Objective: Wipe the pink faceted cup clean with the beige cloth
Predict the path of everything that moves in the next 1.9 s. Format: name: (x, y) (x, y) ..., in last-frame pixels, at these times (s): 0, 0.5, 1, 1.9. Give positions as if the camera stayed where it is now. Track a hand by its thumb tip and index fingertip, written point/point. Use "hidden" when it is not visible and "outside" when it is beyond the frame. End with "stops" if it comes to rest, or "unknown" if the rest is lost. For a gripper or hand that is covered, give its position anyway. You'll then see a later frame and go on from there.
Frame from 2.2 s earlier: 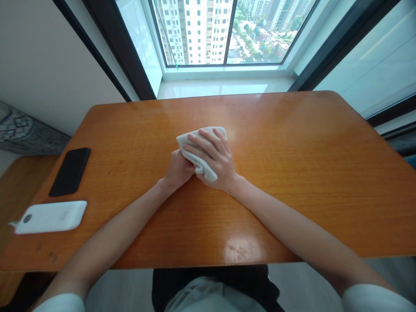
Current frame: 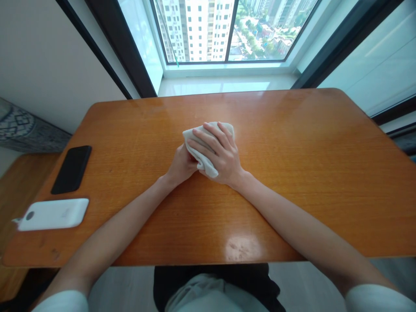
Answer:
beige cloth: (207, 147) (207, 147) (206, 149) (221, 136)
right hand: (194, 163)/(187, 143) (196, 161)/(189, 140) (196, 163)/(186, 144) (213, 146)/(202, 125)

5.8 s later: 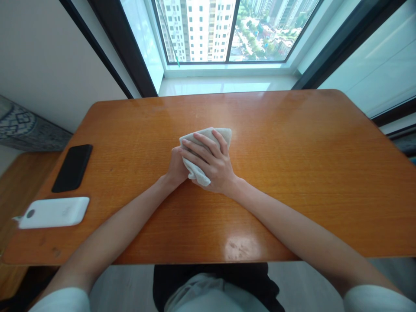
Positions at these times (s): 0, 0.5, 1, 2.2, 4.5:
beige cloth: (203, 153) (203, 153) (206, 152) (231, 136) (203, 150)
right hand: (188, 172)/(175, 152) (189, 172)/(177, 151) (190, 168)/(180, 147) (232, 132)/(221, 126) (190, 168)/(175, 149)

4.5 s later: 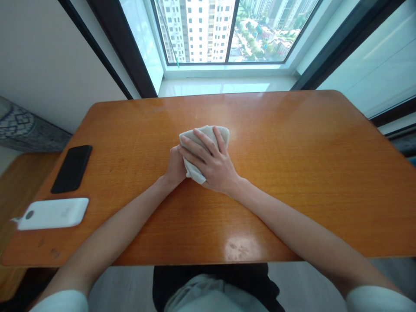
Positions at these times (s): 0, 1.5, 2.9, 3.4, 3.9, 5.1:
beige cloth: (202, 151) (222, 138) (225, 137) (225, 136) (224, 136) (205, 149)
right hand: (190, 168)/(175, 149) (222, 127)/(209, 124) (228, 126)/(214, 125) (227, 130)/(212, 120) (223, 131)/(210, 120) (189, 166)/(180, 147)

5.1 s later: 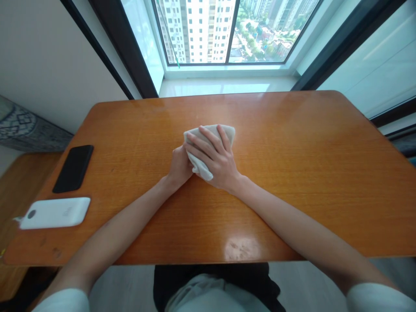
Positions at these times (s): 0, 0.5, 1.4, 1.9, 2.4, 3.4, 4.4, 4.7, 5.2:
pink faceted cup: hidden (196, 154) (205, 143) (199, 151) (204, 143) hidden (204, 143) (195, 152) (206, 143)
beige cloth: (207, 149) (212, 145) (224, 137) (215, 144) (224, 136) (208, 146) (223, 135) (209, 145) (226, 136)
right hand: (191, 166)/(182, 147) (198, 158)/(189, 138) (222, 130)/(209, 122) (200, 157)/(194, 138) (221, 135)/(207, 125) (196, 160)/(187, 143) (222, 133)/(208, 121) (194, 157)/(188, 138) (223, 134)/(212, 121)

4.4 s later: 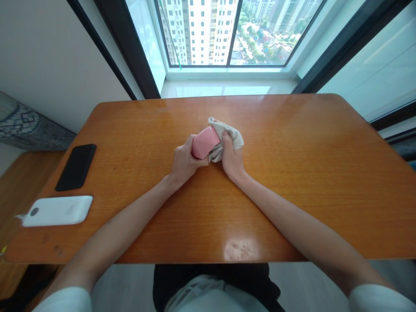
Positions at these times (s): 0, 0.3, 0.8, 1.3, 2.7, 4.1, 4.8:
pink faceted cup: (205, 143) (196, 152) (207, 143) (201, 152) (197, 156) (207, 147) (203, 154)
beige cloth: (225, 136) (211, 145) (227, 137) (214, 145) (211, 146) (224, 142) (219, 148)
left hand: (208, 154)/(200, 144) (207, 153)/(199, 150) (212, 156)/(204, 140) (213, 159)/(203, 149) (212, 153)/(202, 148) (214, 162)/(209, 137) (217, 165)/(207, 146)
right hand: (223, 134)/(210, 122) (196, 157)/(190, 138) (224, 135)/(213, 122) (203, 154)/(196, 136) (197, 161)/(190, 141) (215, 146)/(206, 130) (208, 157)/(197, 141)

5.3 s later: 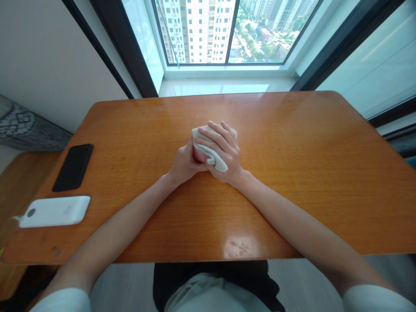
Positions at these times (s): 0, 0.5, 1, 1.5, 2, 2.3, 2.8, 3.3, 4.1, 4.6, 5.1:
pink faceted cup: (200, 153) (203, 148) (208, 142) (211, 144) (195, 153) (198, 152) (205, 143) (207, 144) (195, 152) (206, 144) (207, 143)
beige cloth: (213, 146) (218, 141) (226, 136) (232, 134) (211, 147) (212, 147) (225, 134) (225, 135) (210, 146) (226, 135) (227, 136)
left hand: (217, 163)/(201, 150) (211, 157)/(205, 139) (210, 156)/(204, 136) (214, 162)/(209, 136) (214, 160)/(201, 148) (216, 160)/(200, 149) (207, 155)/(203, 141) (209, 156)/(202, 139) (213, 158)/(200, 147) (211, 157)/(205, 140) (210, 156)/(204, 140)
right hand: (200, 158)/(191, 143) (215, 142)/(201, 129) (231, 125)/(221, 130) (229, 133)/(217, 124) (196, 157)/(190, 140) (198, 159)/(191, 139) (226, 126)/(213, 128) (223, 128)/(211, 124) (196, 155)/(186, 139) (226, 127)/(211, 126) (226, 126)/(218, 131)

